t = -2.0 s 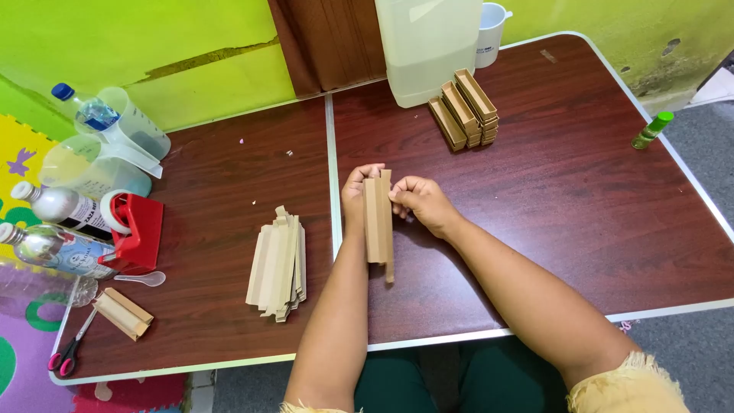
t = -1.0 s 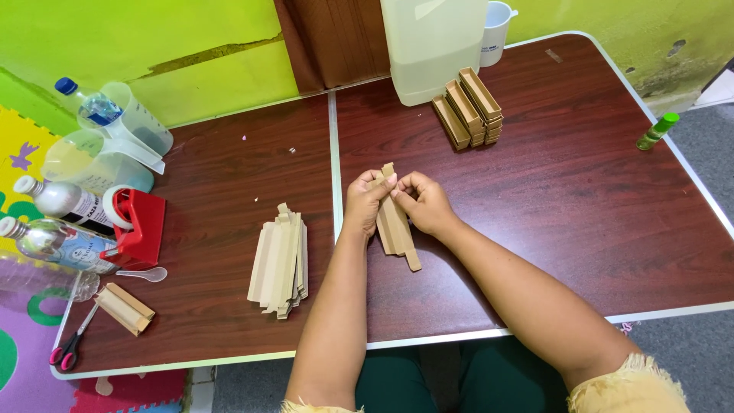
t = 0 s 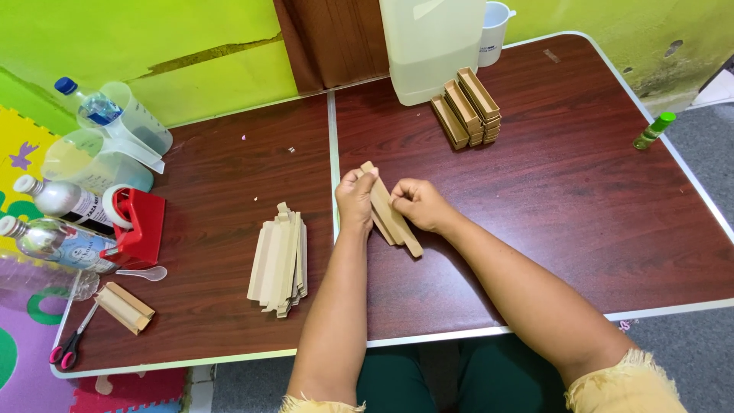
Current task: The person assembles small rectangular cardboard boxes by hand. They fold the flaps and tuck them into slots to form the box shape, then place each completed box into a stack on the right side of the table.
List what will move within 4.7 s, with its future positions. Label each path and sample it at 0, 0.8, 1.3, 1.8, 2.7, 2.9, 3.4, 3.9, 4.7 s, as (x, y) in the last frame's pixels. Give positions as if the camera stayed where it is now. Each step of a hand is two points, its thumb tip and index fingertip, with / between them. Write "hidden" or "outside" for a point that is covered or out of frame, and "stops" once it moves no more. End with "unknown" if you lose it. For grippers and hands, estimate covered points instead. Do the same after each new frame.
brown cardboard box: (389, 211) (361, 191) (365, 182) (378, 170) (387, 188) (374, 186) (381, 199) (397, 218) (363, 200)
left hand: (374, 173)/(368, 178) (341, 164)/(336, 170) (351, 162)/(337, 168) (377, 169)/(365, 163) (382, 168)/(372, 168) (365, 165)/(356, 165) (376, 173)/(361, 158) (398, 177)/(391, 174) (349, 165)/(343, 170)
right hand: (391, 200)/(390, 203) (390, 208)/(389, 212) (400, 186)/(402, 188) (398, 186)/(398, 167) (399, 188)/(400, 194) (392, 199)/(392, 203) (391, 200)/(389, 201) (395, 192)/(398, 199) (383, 215)/(385, 220)

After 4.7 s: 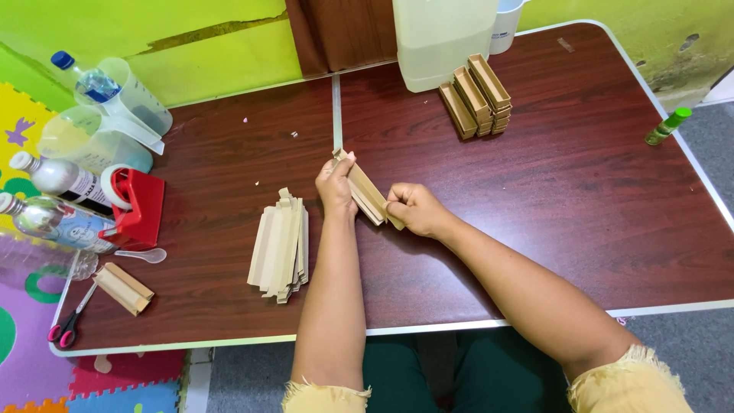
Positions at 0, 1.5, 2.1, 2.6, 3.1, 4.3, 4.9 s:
brown cardboard box: (366, 190) (389, 180) (394, 206) (374, 193) (365, 184) (388, 170) (390, 177)
left hand: (353, 154)/(347, 159) (388, 161)/(392, 153) (401, 170)/(394, 160) (371, 155)/(362, 156) (351, 148)/(345, 150) (381, 153)/(382, 151) (390, 162)/(387, 161)
right hand: (386, 206)/(388, 212) (400, 184)/(401, 174) (405, 177)/(404, 182) (391, 199)/(391, 204) (388, 201)/(393, 183) (394, 185)/(400, 163) (399, 181)/(403, 161)

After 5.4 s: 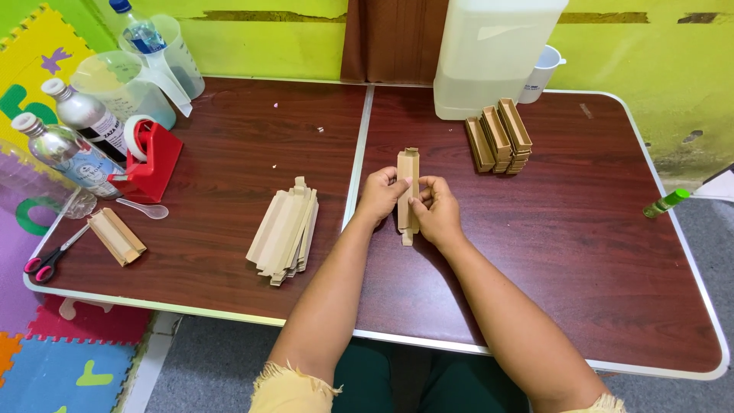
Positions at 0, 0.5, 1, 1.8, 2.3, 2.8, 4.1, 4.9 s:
brown cardboard box: (408, 193) (407, 194) (407, 196) (411, 196) (412, 194) (412, 193) (406, 172) (395, 165)
left hand: (411, 180)/(412, 178) (406, 171)/(407, 178) (403, 172)/(406, 178) (407, 185)/(412, 187) (410, 184)/(412, 188) (409, 182)/(413, 187) (402, 164)/(406, 155) (385, 156)/(390, 147)
right hand: (414, 199)/(421, 181) (410, 203)/(420, 181) (410, 204)/(419, 183) (414, 204)/(417, 181) (413, 207)/(413, 181) (411, 211)/(414, 184) (429, 190)/(422, 179) (423, 196)/(426, 188)

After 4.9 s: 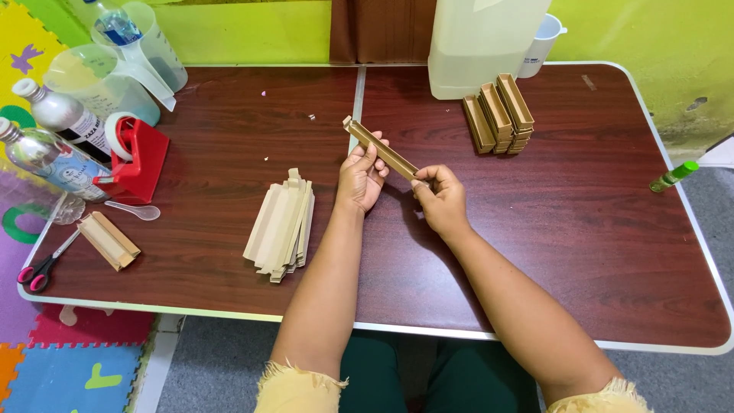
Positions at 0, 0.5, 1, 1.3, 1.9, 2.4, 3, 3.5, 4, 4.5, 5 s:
brown cardboard box: (384, 151) (384, 151) (384, 151) (386, 152) (385, 151) (384, 153) (389, 156) (396, 159) (424, 182) stops
left hand: (374, 142)/(379, 133) (374, 142)/(380, 133) (374, 142)/(383, 137) (376, 142)/(386, 138) (378, 145)/(390, 141) (377, 145)/(389, 143) (382, 148)/(395, 146) (389, 150)/(404, 148) (422, 167)/(429, 148) (428, 172)/(436, 155) (425, 169)/(431, 146)
right hand: (416, 183)/(417, 174) (416, 181)/(418, 174) (411, 187)/(414, 170) (406, 187)/(409, 172) (408, 180)/(413, 181) (402, 184)/(402, 179) (400, 193)/(403, 196) (400, 187)/(404, 172) (439, 158)/(443, 144) (442, 155)/(459, 138) (440, 156)/(446, 148)

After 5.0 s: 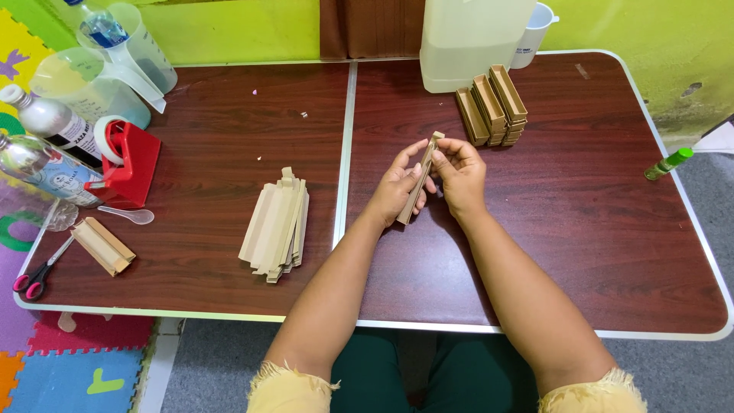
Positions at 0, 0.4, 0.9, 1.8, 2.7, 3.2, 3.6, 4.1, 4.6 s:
brown cardboard box: (419, 181) (415, 185) (415, 188) (414, 191) (416, 193) (417, 187) (418, 186) (416, 188) (405, 164)
left hand: (420, 164)/(425, 141) (418, 164)/(428, 143) (419, 163)/(427, 147) (418, 165)/(426, 151) (425, 168)/(431, 150) (419, 162)/(424, 143) (421, 162)/(426, 139) (422, 160)/(422, 137) (399, 149)/(390, 133)
right hand: (434, 150)/(440, 142) (435, 152)/(437, 149) (434, 153)/(443, 145) (433, 159)/(434, 149) (432, 159)/(436, 152) (440, 160)/(448, 143) (433, 159)/(435, 148) (424, 159)/(430, 143) (413, 194)/(405, 147)

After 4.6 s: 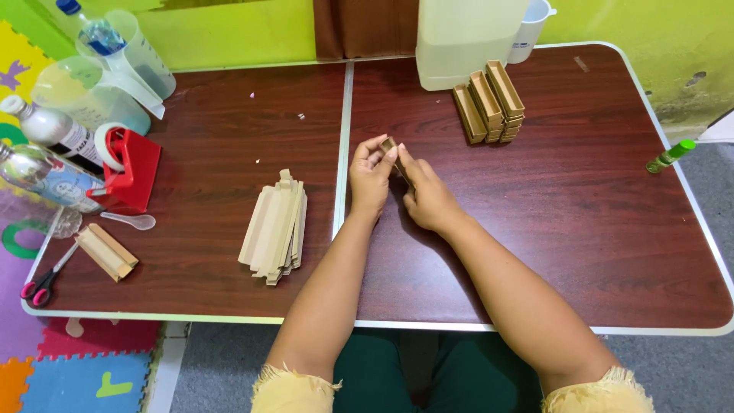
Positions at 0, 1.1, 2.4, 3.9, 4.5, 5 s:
brown cardboard box: (400, 164) (399, 170) (401, 168) (442, 121) (469, 116) (469, 117)
left hand: (394, 150)/(385, 133) (382, 157)/(387, 153) (374, 142)/(383, 134) (377, 152)/(358, 141) (387, 159)/(373, 143) (391, 162)/(378, 145)
right hand: (409, 194)/(400, 147) (414, 192)/(394, 160) (405, 182)/(398, 156) (445, 146)/(451, 145) (466, 140)/(481, 139) (466, 139)/(485, 141)

